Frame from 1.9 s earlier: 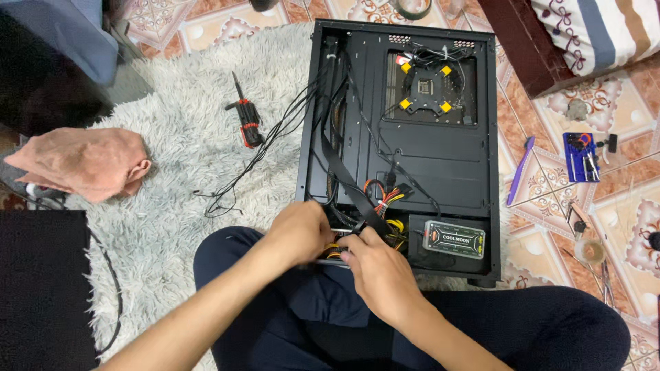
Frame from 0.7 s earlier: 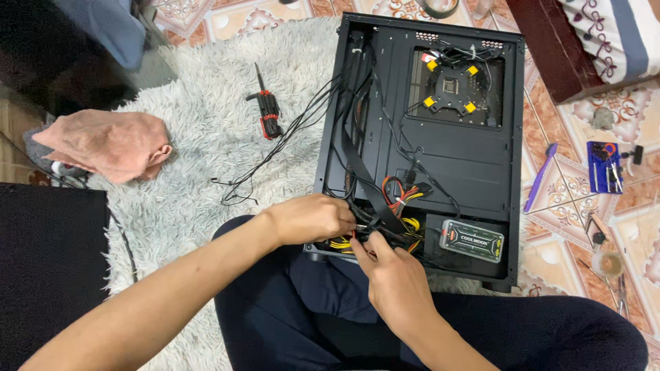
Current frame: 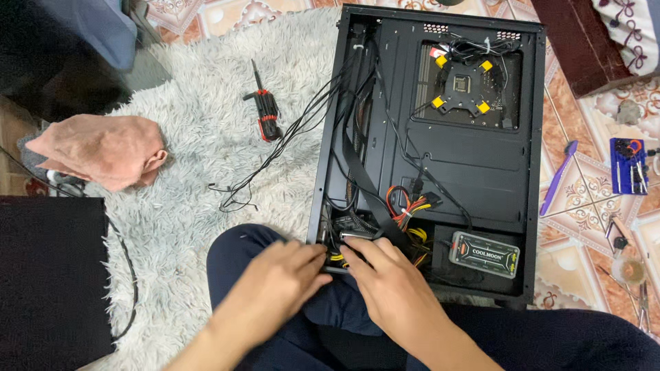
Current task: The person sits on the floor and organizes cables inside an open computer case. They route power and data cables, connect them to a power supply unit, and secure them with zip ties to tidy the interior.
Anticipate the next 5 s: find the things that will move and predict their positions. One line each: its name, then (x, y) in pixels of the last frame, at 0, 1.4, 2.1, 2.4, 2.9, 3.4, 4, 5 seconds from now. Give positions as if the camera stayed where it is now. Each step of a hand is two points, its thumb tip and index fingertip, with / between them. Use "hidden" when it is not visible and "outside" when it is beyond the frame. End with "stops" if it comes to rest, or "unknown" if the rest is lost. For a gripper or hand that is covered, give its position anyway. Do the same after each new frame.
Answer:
yellow, orange and black power cable bundle: (353, 259) (369, 261) (373, 262) (368, 260) (346, 258) (354, 257) (351, 253) (347, 256)
left hand: (332, 280)/(325, 259) (333, 280)/(328, 258) (368, 281)/(331, 252) (361, 295)/(338, 255) (289, 275)/(292, 262) (321, 236)/(333, 216) (318, 247)/(331, 237) (313, 250)/(321, 258)
right hand: (351, 273)/(342, 250) (401, 273)/(398, 268) (416, 283)/(411, 277) (381, 262)/(373, 245) (336, 238)/(327, 216) (357, 242)/(342, 217) (335, 256)/(335, 244) (346, 251)/(350, 245)

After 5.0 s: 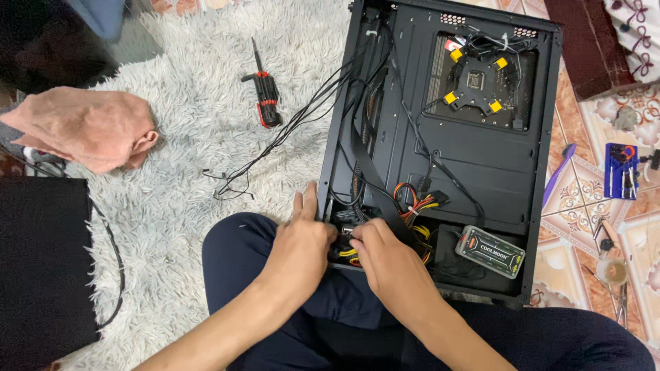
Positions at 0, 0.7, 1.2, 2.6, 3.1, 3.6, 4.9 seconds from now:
yellow, orange and black power cable bundle: (353, 253) (353, 255) (355, 255) (358, 247) (354, 247) (377, 254) (395, 254)
left hand: (317, 245)/(325, 253) (323, 252)/(321, 236) (325, 241)/(338, 242) (321, 249)/(318, 242) (321, 249)/(322, 252) (376, 260)/(378, 253) (430, 275)/(423, 271)
right hand: (353, 247)/(357, 241) (355, 254)/(345, 236) (360, 255)/(362, 253) (365, 244)/(357, 232) (354, 254)/(365, 259) (406, 273)/(384, 259) (448, 283)/(452, 283)

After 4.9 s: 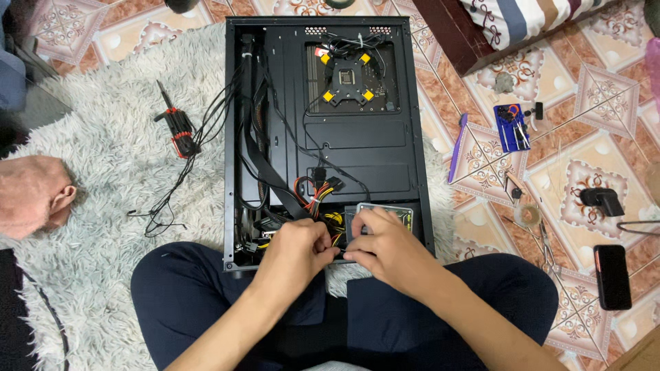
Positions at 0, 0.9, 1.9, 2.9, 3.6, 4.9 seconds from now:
Coolmoon fan controller hub: (386, 220) (383, 224) (386, 226) (376, 228) (371, 228) (381, 228)
yellow, orange and black power cable bundle: (309, 245) (291, 246) (285, 251) (288, 255) stops
bunch of thin black wires: (195, 151) (195, 151) (195, 151) (195, 151) (209, 135) (287, 204)
left hand: (333, 255)/(325, 252) (346, 258)/(336, 247) (358, 253)/(354, 224) (168, 302)/(132, 281) (187, 144)/(166, 114) (244, 292)/(242, 315)
right hand: (348, 257)/(353, 257) (380, 244)/(371, 209) (420, 227)/(412, 207) (329, 201)/(320, 184) (342, 263)/(332, 245) (263, 234)/(264, 252)

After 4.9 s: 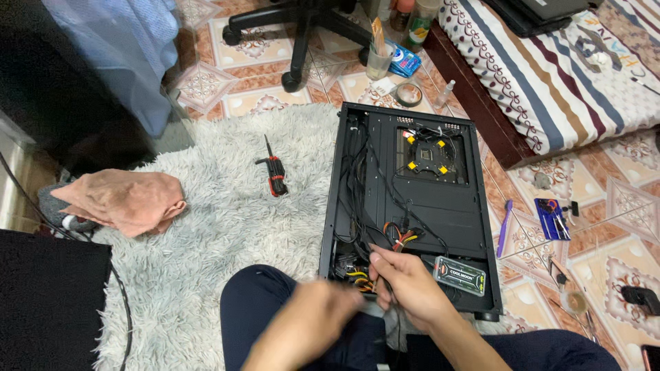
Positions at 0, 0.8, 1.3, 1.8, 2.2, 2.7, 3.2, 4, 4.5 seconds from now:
bunch of thin black wires: (368, 244) (376, 268) (356, 267) (320, 232) (319, 228) (324, 226) (316, 219) (308, 220) (300, 210)
left hand: (359, 300)/(353, 320) (381, 285)/(389, 254) (384, 312)/(395, 297) (353, 301)/(357, 297) (344, 270)/(344, 262) (362, 264)/(363, 257) (369, 261)/(364, 272) (357, 260)/(363, 248) (367, 261)/(361, 265)
right hand: (370, 257)/(368, 273) (420, 306)/(411, 291) (404, 315)/(401, 308) (381, 285)/(386, 269) (372, 275)/(378, 255) (416, 298)/(419, 282) (431, 310)/(432, 297) (428, 317)/(430, 301) (426, 322)/(429, 306)

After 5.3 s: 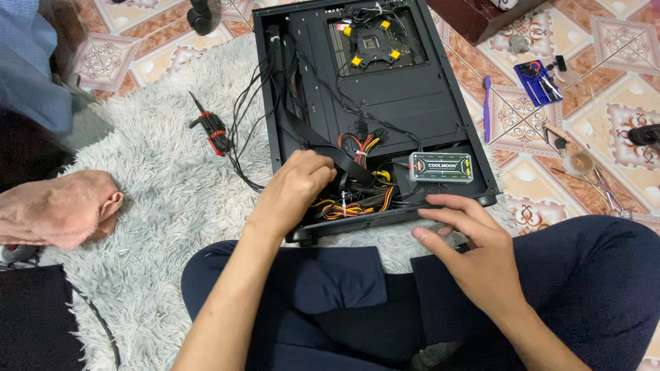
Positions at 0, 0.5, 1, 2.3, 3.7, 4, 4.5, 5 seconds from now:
bunch of thin black wires: (235, 144) (234, 146) (239, 145) (242, 148) (245, 133) (251, 142) (287, 132) (291, 123)
left hand: (330, 178)/(327, 174) (332, 174)/(323, 178) (328, 176)/(327, 179) (328, 172)/(323, 167) (289, 163)/(292, 155) (236, 140)/(247, 149) (282, 135)/(280, 134) (283, 147)/(283, 149)
right hand: (419, 234)/(419, 213) (424, 235)/(424, 215) (431, 237)/(428, 220) (449, 250)/(446, 231) (442, 249)/(439, 232) (417, 248)/(414, 232) (393, 247)/(389, 232) (309, 112)/(303, 107)

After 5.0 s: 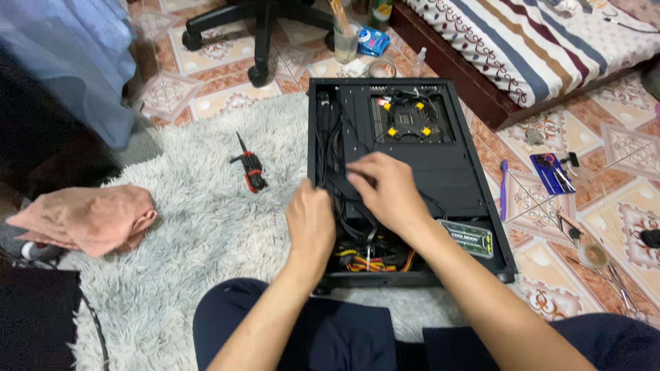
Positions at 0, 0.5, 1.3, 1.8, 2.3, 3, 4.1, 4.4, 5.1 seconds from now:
bunch of thin black wires: (332, 179) (325, 171) (332, 152) (325, 156) (327, 154) (327, 157) (328, 158) (329, 161) (330, 165)
left hand: (319, 198)/(318, 199) (325, 196)/(325, 196) (323, 140)/(318, 125) (315, 139)/(314, 140) (321, 135)/(312, 133) (324, 142)/(316, 146) (313, 152)/(306, 147) (317, 156)/(307, 146) (341, 192)/(320, 178)
right hand: (352, 174)/(347, 168) (325, 153)/(324, 141) (339, 132)/(337, 128) (324, 131)/(324, 126) (328, 130)/(330, 132) (338, 125)/(322, 131) (320, 137)/(320, 133) (327, 141)/(323, 132) (324, 144)/(322, 139)

